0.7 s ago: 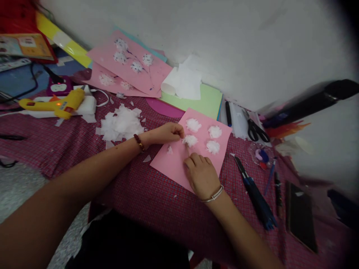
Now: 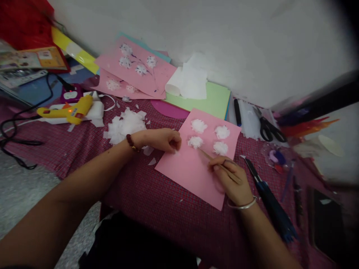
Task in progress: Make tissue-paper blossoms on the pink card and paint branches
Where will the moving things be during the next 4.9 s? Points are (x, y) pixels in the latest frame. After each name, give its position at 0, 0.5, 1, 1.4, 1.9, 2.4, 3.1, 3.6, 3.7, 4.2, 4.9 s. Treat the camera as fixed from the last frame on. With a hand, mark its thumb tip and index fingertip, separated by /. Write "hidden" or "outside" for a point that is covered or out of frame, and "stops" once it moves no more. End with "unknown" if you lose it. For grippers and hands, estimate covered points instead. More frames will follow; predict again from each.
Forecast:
thin wooden stick: (218, 164) (218, 163) (218, 157) (223, 153) (221, 156) (222, 156) (226, 161) (221, 159) (222, 159) (218, 159) (206, 164)
small white tissue piece: (176, 152) (180, 150) (184, 148) (185, 146) (185, 149) (195, 146) hidden hidden hidden hidden hidden
left hand: (171, 150)/(176, 152) (175, 149)/(176, 150) (179, 149)/(176, 151) (180, 147)/(180, 146) (180, 149)/(181, 151) (192, 143)/(191, 147) (191, 144)/(188, 147) (191, 145)/(188, 147) (191, 144)/(187, 148) (191, 144)/(188, 147) (183, 141)/(195, 132)
right hand: (215, 166)/(210, 167) (216, 165)/(212, 167) (217, 159)/(213, 161) (223, 152)/(219, 153) (217, 156)/(215, 158) (221, 154)/(218, 155) (222, 159)/(220, 161) (218, 157)/(215, 159) (218, 156)/(214, 159) (216, 159)/(212, 161) (203, 166)/(197, 166)

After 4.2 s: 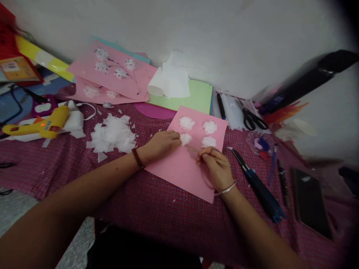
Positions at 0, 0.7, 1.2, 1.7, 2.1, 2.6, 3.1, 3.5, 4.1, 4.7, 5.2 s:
thin wooden stick: (205, 155) (195, 161) (211, 160) (207, 159) (208, 159) (206, 154) (210, 151) (213, 155) (204, 155) (202, 156) (209, 155)
small white tissue piece: hidden hidden (134, 157) (136, 155) (138, 155) (183, 137) (188, 149) (187, 142) hidden hidden hidden
left hand: (179, 144)/(176, 147) (170, 142)/(181, 131) (141, 133)/(144, 136) (135, 158)/(129, 160) (137, 155)/(132, 156) (180, 143)/(181, 141) (182, 147)/(186, 149) (180, 143)/(185, 140) (179, 142)/(176, 141) (179, 168)/(177, 167) (179, 167)/(178, 166)
right hand: (203, 154)/(200, 158) (192, 164)/(186, 164) (205, 158)/(203, 160) (204, 158)/(202, 160) (204, 158)/(202, 159) (205, 154)/(202, 158) (209, 151)/(206, 152) (211, 156)/(209, 160) (203, 156)/(199, 159) (199, 156)/(195, 158) (208, 156)/(205, 158)

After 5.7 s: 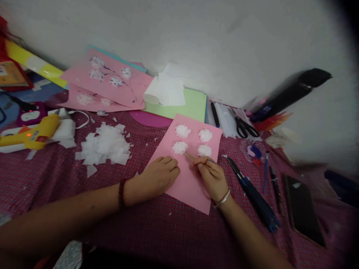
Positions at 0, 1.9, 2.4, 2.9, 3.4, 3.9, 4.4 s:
thin wooden stick: (201, 164) (201, 171) (201, 172) (201, 171) (198, 171) (203, 168) (195, 166)
small white tissue piece: hidden hidden hidden (120, 159) (167, 143) (172, 151) (165, 158)
left hand: (175, 176)/(176, 174) (122, 163)/(125, 163) (113, 154)/(116, 155) (119, 158)/(120, 161) (163, 143)/(161, 144) (167, 150)/(166, 152) (161, 155)/(164, 157)
right hand: (199, 163)/(194, 166) (197, 172)/(195, 173) (197, 171)/(195, 173) (197, 170)/(195, 173) (197, 172)/(193, 178) (202, 169)/(197, 173) (195, 166)/(190, 170)

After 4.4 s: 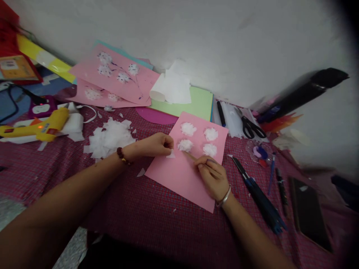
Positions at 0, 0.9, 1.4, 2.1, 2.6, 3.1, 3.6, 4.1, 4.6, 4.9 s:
thin wooden stick: (201, 164) (204, 160) (208, 162) (196, 170) (198, 174) (206, 167) (204, 167) (207, 170) (209, 172) (210, 172)
small white tissue piece: (171, 155) (172, 155) (183, 151) hidden hidden hidden hidden hidden hidden hidden
small white tissue piece: hidden hidden (99, 163) (99, 163) (99, 163) (99, 163) (99, 163) (99, 163) (100, 164) (97, 149)
left hand: (166, 152)/(169, 154) (168, 152)/(171, 153) (178, 148)/(180, 149) (178, 143)/(178, 144) (177, 143)/(178, 145) (172, 144)/(177, 145) (173, 144)/(179, 145) (110, 113)/(113, 116) (91, 165)/(101, 164) (96, 155)/(96, 155)
right hand: (201, 164)/(195, 168) (202, 160)/(198, 163) (207, 162)/(202, 166) (195, 173)/(188, 172) (197, 179)/(190, 177) (206, 170)/(200, 172) (204, 169)/(198, 170) (205, 175)/(202, 174) unknown

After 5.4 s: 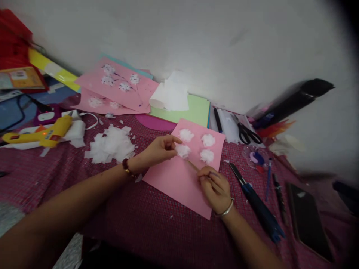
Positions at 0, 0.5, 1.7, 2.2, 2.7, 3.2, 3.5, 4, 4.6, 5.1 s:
thin wooden stick: (204, 175) (203, 170) (199, 174) (200, 173) (198, 172) (198, 175) (203, 172) (197, 172) stops
small white tissue piece: (178, 148) (178, 150) (183, 154) (182, 153) (181, 152) (184, 156) (185, 155) hidden hidden hidden
left hand: (177, 153)/(181, 146) (177, 150)/(176, 153) (179, 154)/(179, 154) (178, 152)/(178, 153) (178, 151)/(178, 152) (183, 156)/(181, 158) (179, 155)/(180, 158) (181, 153)/(182, 155) (179, 179)/(177, 179) (180, 177)/(178, 177)
right hand: (203, 177)/(198, 180) (203, 172)/(197, 173) (198, 177)/(192, 178) (198, 173)/(192, 174) (196, 173)/(191, 175) (195, 175)/(189, 176) (202, 174)/(196, 176) (195, 174)/(189, 175) stops

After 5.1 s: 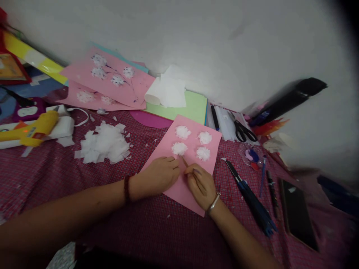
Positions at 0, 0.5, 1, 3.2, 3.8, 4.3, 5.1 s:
thin wooden stick: (193, 173) (201, 175) (193, 178) (196, 171) (201, 168) stops
yellow hot glue gun: (33, 131) (33, 131) (33, 131) hidden (161, 170) (163, 167) (164, 167)
left hand: (177, 176)/(175, 176) (172, 158)/(167, 163) (167, 155)/(171, 156) unknown
right hand: (191, 175)/(185, 176) (199, 176)/(194, 180) (192, 181)/(187, 185) (195, 174)/(190, 176) (198, 169)/(195, 172) stops

